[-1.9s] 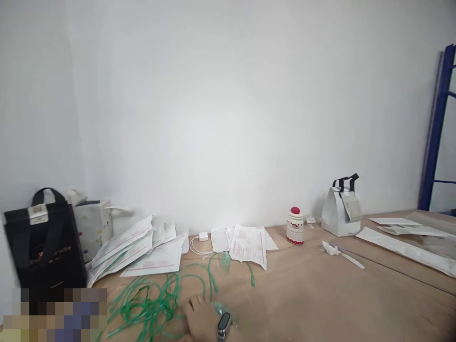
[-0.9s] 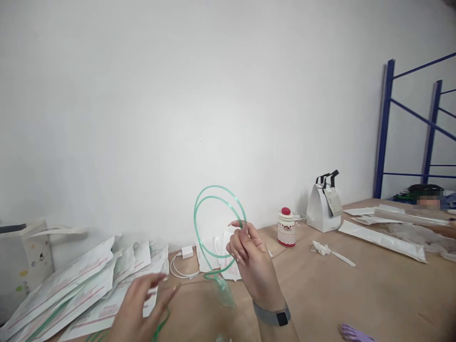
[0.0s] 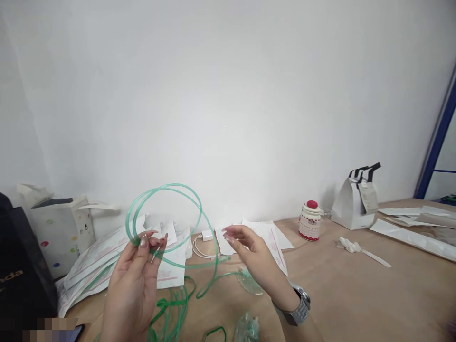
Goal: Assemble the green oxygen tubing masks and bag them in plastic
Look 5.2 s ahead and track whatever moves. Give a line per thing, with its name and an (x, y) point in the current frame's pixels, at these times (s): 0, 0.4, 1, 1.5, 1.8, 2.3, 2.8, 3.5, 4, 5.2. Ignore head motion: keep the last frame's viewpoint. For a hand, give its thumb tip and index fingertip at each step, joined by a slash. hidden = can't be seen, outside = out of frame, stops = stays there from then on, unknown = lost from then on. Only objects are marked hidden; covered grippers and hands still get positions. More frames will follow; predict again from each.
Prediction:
green oxygen tubing: (167, 223) (155, 219) (223, 244) (201, 250) (145, 241) (194, 249) (211, 290) (206, 289) (197, 284) (186, 254)
left hand: (147, 238)/(150, 233) (146, 237)/(146, 235) (197, 245)/(181, 233) (210, 249)/(214, 249) (160, 236)/(159, 239) (174, 249)/(181, 249) (189, 267)/(193, 268) (194, 247)/(200, 251) (198, 243)/(204, 249) (199, 272)/(194, 280)
right hand: (228, 237)/(224, 234) (208, 245)/(213, 235) (233, 227)/(231, 239) (197, 268)/(193, 273) (196, 256)/(183, 292) (221, 235)/(214, 235) (243, 224)/(235, 218) (225, 246)/(212, 257) (213, 256)/(203, 249) (240, 254)/(229, 251)

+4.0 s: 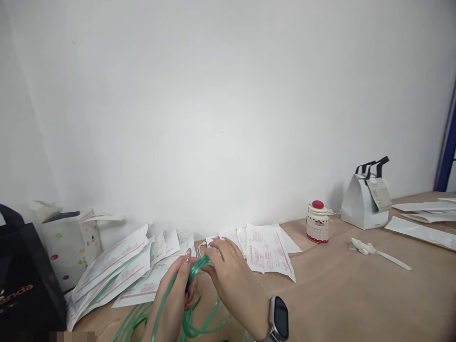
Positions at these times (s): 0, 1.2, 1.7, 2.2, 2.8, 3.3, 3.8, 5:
green oxygen tubing: (194, 294) (182, 263) (277, 322) (305, 319) (238, 311) (237, 322) (237, 323) (243, 318)
clear oxygen mask with green strap: hidden hidden outside outside (180, 267) (190, 289) (191, 291) (193, 290)
left hand: (193, 252)/(202, 257) (196, 281)/(191, 290) outside/(206, 325) unknown
right hand: (211, 264)/(201, 257) (235, 261)/(226, 258) (292, 272)/(285, 296) (319, 266)/(316, 289) (238, 278)/(255, 311) (234, 286)/(255, 320) (236, 292)/(256, 324) (243, 285)/(247, 316)

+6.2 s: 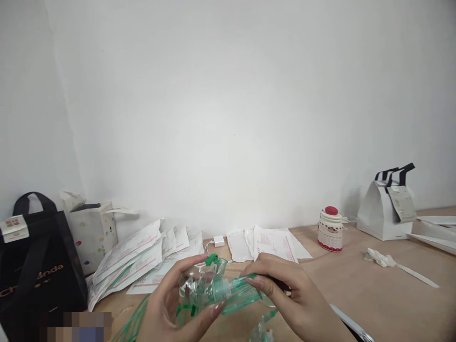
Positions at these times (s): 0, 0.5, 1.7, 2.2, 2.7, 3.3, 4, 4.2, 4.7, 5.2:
green oxygen tubing: (244, 294) (244, 296) (242, 307) (290, 282) (368, 277) (332, 249) (252, 262) (258, 285) (290, 308) (306, 175)
clear oxygen mask with green strap: (205, 285) (206, 288) (209, 281) (260, 234) (341, 225) (335, 210) (273, 235) (280, 217) (296, 177) (316, 126)
white and clear plastic pouch: (274, 243) (274, 243) (274, 243) (274, 243) (281, 252) (281, 243) (220, 213) (236, 218) (221, 268) (229, 283)
left hand: (219, 296)/(204, 259) (218, 294)/(203, 261) (221, 283)/(212, 259) (198, 251)/(193, 244) (272, 283)/(273, 260) (250, 248)/(254, 250) (194, 251)/(185, 250) (201, 258)/(191, 242) (206, 257)/(201, 255) (226, 270)/(217, 267)
right hand: (251, 276)/(243, 285) (247, 273)/(236, 282) (241, 265)/(242, 289) (291, 252)/(281, 243) (379, 247)/(368, 244) (343, 223)/(351, 239) (256, 237)/(257, 242) (256, 235)/(272, 256) (251, 264)/(259, 271) (384, 137)/(354, 166)

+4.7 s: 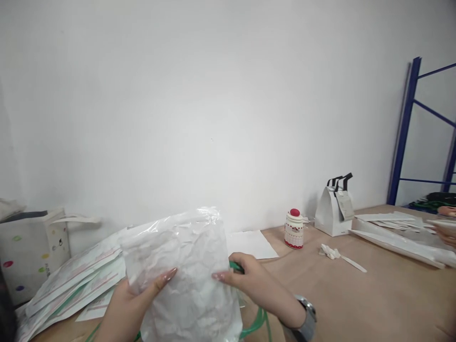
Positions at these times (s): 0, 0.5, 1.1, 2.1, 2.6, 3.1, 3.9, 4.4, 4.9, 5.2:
green oxygen tubing: (253, 309) (268, 182) (227, 170) (199, 253) (209, 275) (206, 285) (189, 283) (185, 284) (186, 303) (183, 313)
clear oxygen mask with green strap: (260, 183) (275, 139) (247, 110) (194, 203) (209, 228) (211, 246) (186, 245) (186, 247) (186, 242) (189, 259)
white and clear plastic pouch: (185, 277) (191, 294) (208, 309) (200, 299) (200, 321) (194, 321) (180, 304) (172, 309) (177, 311) (178, 315)
left hand: (173, 266)/(170, 264) (194, 278)/(186, 275) (202, 287)/(195, 274) (193, 284)/(192, 267) (196, 329)/(200, 271) (199, 282)/(200, 287) (181, 269)/(186, 260) (178, 269)/(183, 254) (179, 265)/(181, 249) (186, 273)/(195, 280)
right hand: (220, 268)/(227, 275) (322, 152)/(303, 175) (294, 149)/(271, 170) (231, 219)/(233, 244) (227, 252)/(235, 252) (225, 313)/(226, 298) (203, 271)/(201, 273) (196, 270)/(199, 251) (195, 288)/(187, 261) (195, 292)/(183, 286)

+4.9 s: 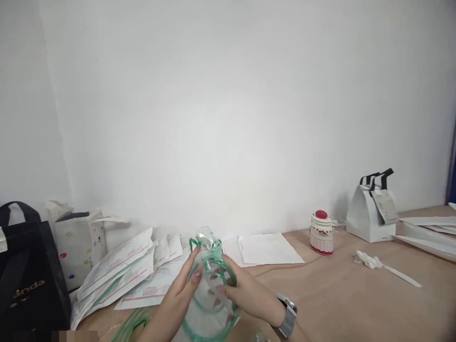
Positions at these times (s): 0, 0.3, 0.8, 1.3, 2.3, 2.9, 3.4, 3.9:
green oxygen tubing: (210, 302) (209, 312) (204, 305) (205, 306) (201, 301) (208, 314) (218, 306) (215, 320)
clear oxygen mask with green strap: (207, 243) (212, 260) (217, 263) (222, 264) (238, 244) (218, 277) (223, 296) (213, 311)
white and clear plastic pouch: (205, 309) (207, 312) (200, 307) (201, 306) (200, 297) (205, 308) (226, 297) (217, 299)
left hand: (202, 265)/(203, 250) (209, 273)/(218, 281) (198, 265)/(207, 263) (196, 267)/(202, 263) (181, 258)/(186, 269) (203, 269)/(209, 267) (208, 278)/(215, 268) (204, 270)/(209, 270)
right hand: (218, 288)/(209, 262) (219, 292)/(207, 285) (223, 298)/(222, 309) (216, 310)/(212, 302) (239, 249)/(242, 230) (217, 283)/(219, 298) (220, 293)/(211, 287) unknown

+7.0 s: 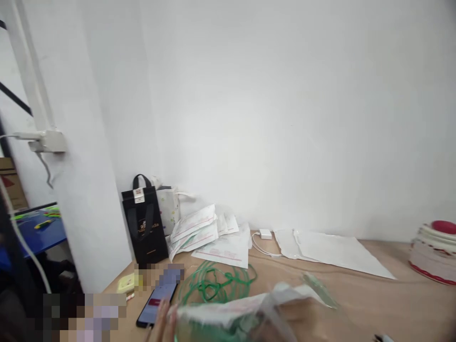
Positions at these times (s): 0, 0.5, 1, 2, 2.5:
white and clear plastic pouch: hidden (198, 215) (204, 218) (204, 218) (200, 229)

